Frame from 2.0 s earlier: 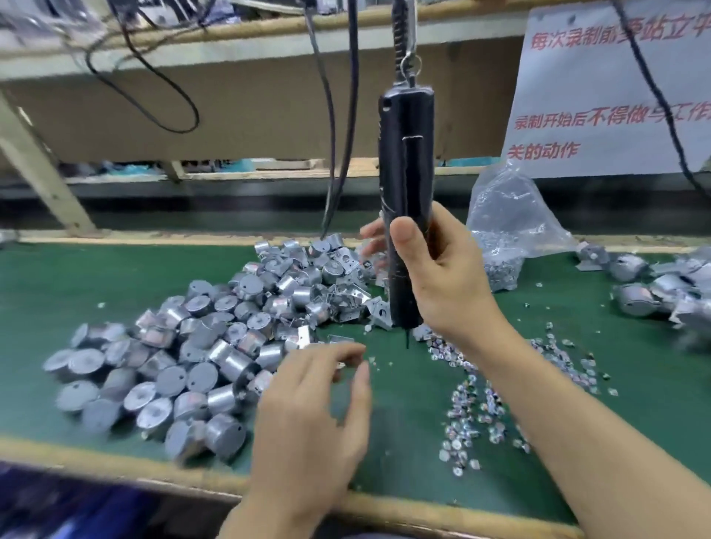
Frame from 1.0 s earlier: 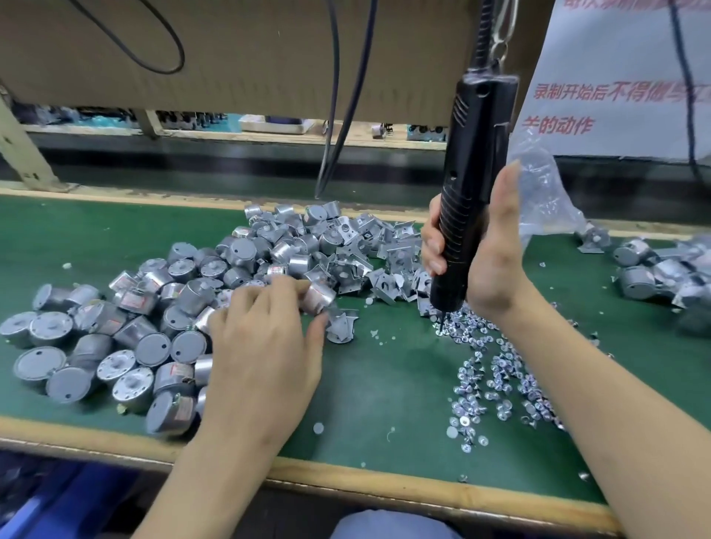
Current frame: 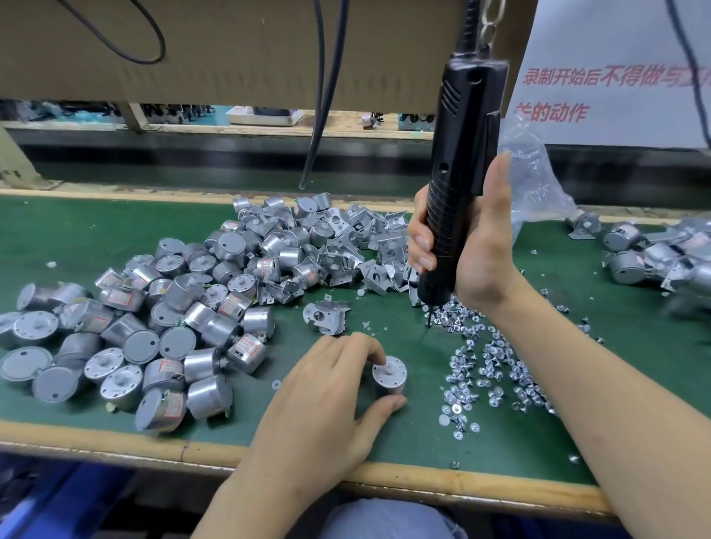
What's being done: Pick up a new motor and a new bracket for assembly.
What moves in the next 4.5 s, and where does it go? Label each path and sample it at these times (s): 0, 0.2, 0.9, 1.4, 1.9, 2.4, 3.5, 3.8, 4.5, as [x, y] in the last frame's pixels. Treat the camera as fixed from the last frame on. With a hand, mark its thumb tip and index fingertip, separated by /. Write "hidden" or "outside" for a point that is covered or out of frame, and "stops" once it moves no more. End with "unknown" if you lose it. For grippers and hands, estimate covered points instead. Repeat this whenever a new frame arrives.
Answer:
left hand: [404, 399]/[384, 369] [402, 398]/[388, 356] [401, 394]/[389, 351] [399, 392]/[388, 352] [400, 391]/[382, 357] stops
right hand: [502, 153]/[418, 219] [505, 153]/[420, 221] [501, 154]/[414, 221] [499, 155]/[410, 221] [499, 161]/[408, 218] [504, 158]/[410, 219] [511, 142]/[423, 220] [502, 147]/[420, 228] [499, 149]/[415, 227]

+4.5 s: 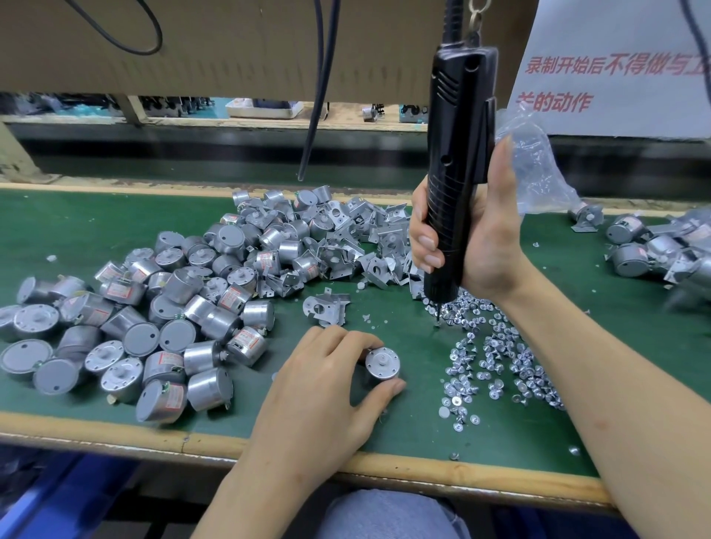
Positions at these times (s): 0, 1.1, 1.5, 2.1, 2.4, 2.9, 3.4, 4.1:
black electric screwdriver: [455, 172] [452, 163] [454, 160] [447, 160] [446, 157] [442, 159] [439, 158] [450, 134]
metal mounting bracket: [327, 311] [327, 311] [327, 308] [350, 378] [341, 374] [348, 351] [349, 349] [378, 349]
small silver screw: [438, 325] [425, 328] [425, 325] [423, 328] [421, 326] [417, 326] [414, 326] [408, 327]
left hand: [404, 380]/[382, 352] [302, 336]/[296, 317] [326, 323]/[314, 329] [402, 380]/[390, 339] [382, 385]/[374, 330] [361, 380]/[359, 310] [359, 367]/[361, 333] [387, 366]/[383, 331]
right hand: [501, 137]/[415, 218] [507, 136]/[409, 216] [506, 134]/[407, 213] [503, 131]/[401, 213] [502, 132]/[399, 209] [500, 134]/[396, 209] [493, 135]/[393, 207] [523, 132]/[397, 194]

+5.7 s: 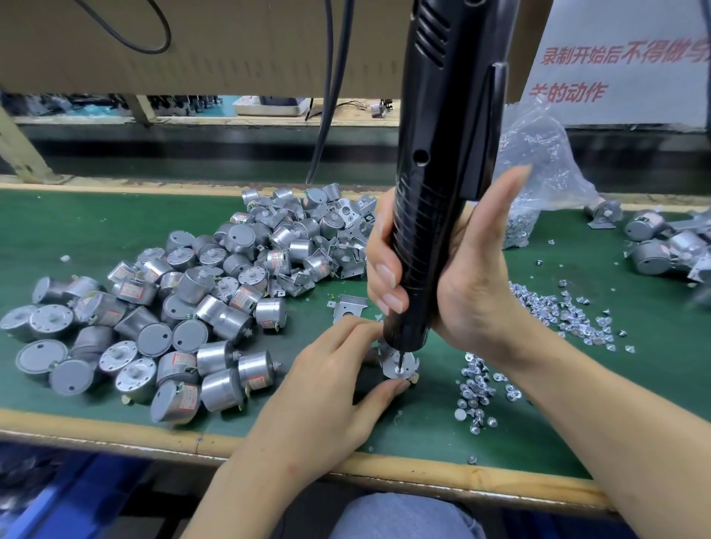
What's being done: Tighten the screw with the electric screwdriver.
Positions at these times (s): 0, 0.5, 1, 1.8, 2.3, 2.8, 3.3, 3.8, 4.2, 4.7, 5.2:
black electric screwdriver: [439, 156] [435, 163] [430, 171] [475, 157] [480, 159] [476, 157] [469, 168] [471, 168] [462, 147] [434, 133] [428, 140]
silver cylindrical motor: [399, 370] [398, 372] [398, 371] [387, 363] stops
metal mounting bracket: [396, 360] [397, 363] [397, 363] [385, 349] [384, 347] [384, 350] stops
small silver screw: hidden hidden hidden hidden hidden hidden hidden [436, 318] [430, 317] [401, 337] [388, 342]
left hand: [407, 377]/[398, 336] [412, 381]/[395, 349] [407, 381]/[392, 345] [411, 369]/[389, 339] [397, 361]/[387, 341] [411, 383]/[391, 333] [404, 376]/[389, 331] [403, 377]/[390, 332] [403, 384]/[393, 333] [397, 381]/[393, 331] [399, 378]/[388, 329]

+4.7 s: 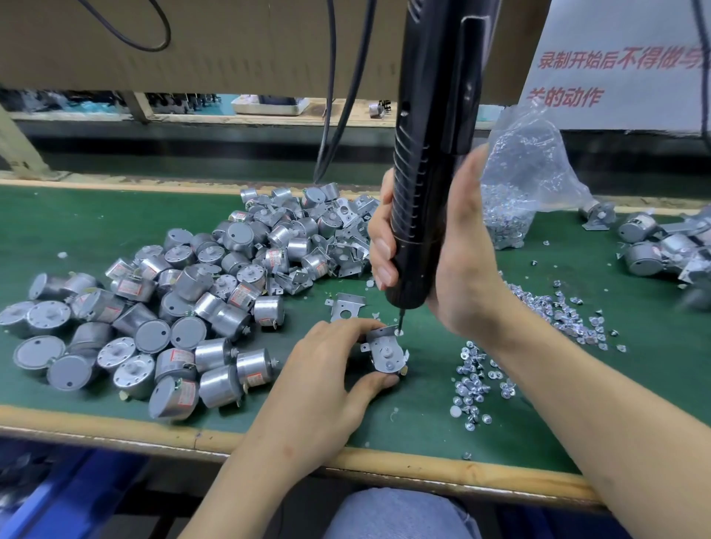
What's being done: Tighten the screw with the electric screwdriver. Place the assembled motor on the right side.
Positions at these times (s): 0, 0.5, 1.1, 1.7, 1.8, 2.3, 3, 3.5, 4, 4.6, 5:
black electric screwdriver: [433, 133] [427, 140] [409, 152] [398, 155] [401, 155] outside outside outside [448, 87] [517, 170] [508, 168]
silver cylindrical motor: [387, 362] [386, 362] [387, 363] [388, 362] [388, 361] [411, 358] hidden hidden hidden hidden hidden
metal mounting bracket: [386, 349] [385, 350] [386, 351] [387, 350] [386, 349] [409, 345] hidden hidden hidden hidden hidden
silver cylindrical motor: [254, 368] [254, 368] [254, 368] [254, 368] [254, 368] [254, 368] [254, 368] [305, 356] [364, 342] [384, 356] [386, 355]
small silver screw: [399, 332] [386, 338] [384, 342] [381, 348] [382, 348] hidden hidden hidden hidden hidden hidden
left hand: [394, 377]/[390, 329] [396, 375]/[386, 327] [395, 374]/[386, 324] [397, 371]/[385, 321] [400, 370]/[386, 320] [423, 377]/[407, 329] [527, 402]/[507, 319] [289, 374]/[279, 328] [384, 348]/[372, 324] [414, 371]/[400, 329] [407, 371]/[402, 338]
right hand: [472, 146]/[376, 202] [453, 163]/[368, 235] [430, 174]/[359, 249] [419, 171]/[363, 253] [418, 168]/[363, 255] [426, 303]/[443, 267] outside/[675, 225] [380, 131]/[467, 81] [384, 42]/[402, 78] [536, 73]/[469, 148] [531, 70]/[468, 148]

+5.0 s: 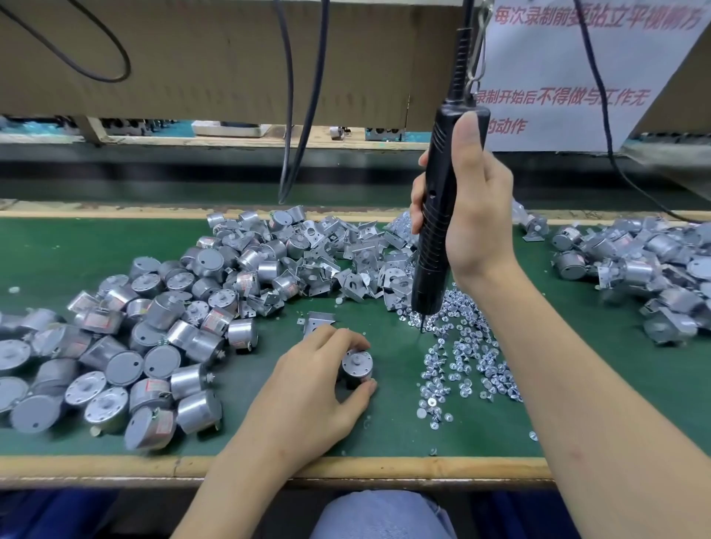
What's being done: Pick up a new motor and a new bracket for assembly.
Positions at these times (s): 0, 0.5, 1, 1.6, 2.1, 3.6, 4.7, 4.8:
black electric screwdriver: [443, 209] [442, 210] [442, 212] [443, 213] [444, 217] [436, 222] stops
left hand: [376, 380]/[370, 350] [375, 381]/[373, 351] [374, 379]/[372, 350] [373, 375]/[374, 351] [372, 375]/[373, 350] [377, 375]/[372, 349] [346, 336]/[340, 320] [318, 336]/[323, 314]
right hand: [460, 124]/[417, 181] [464, 118]/[412, 182] [467, 121]/[415, 181] [467, 126]/[416, 184] [469, 126]/[416, 188] [462, 128]/[409, 192] [453, 139]/[412, 200] [456, 138]/[412, 199]

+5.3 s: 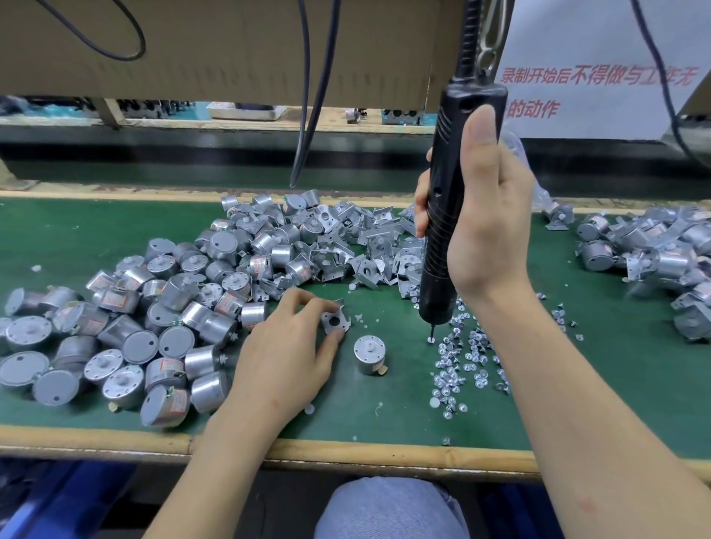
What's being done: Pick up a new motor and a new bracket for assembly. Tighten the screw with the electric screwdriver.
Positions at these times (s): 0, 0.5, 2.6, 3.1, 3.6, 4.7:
black electric screwdriver: [453, 201] [459, 201] hidden hidden hidden [465, 188]
metal mounting bracket: [334, 320] [334, 315] hidden hidden hidden [369, 341]
left hand: [343, 324]/[337, 306] [377, 360]/[369, 340] unknown

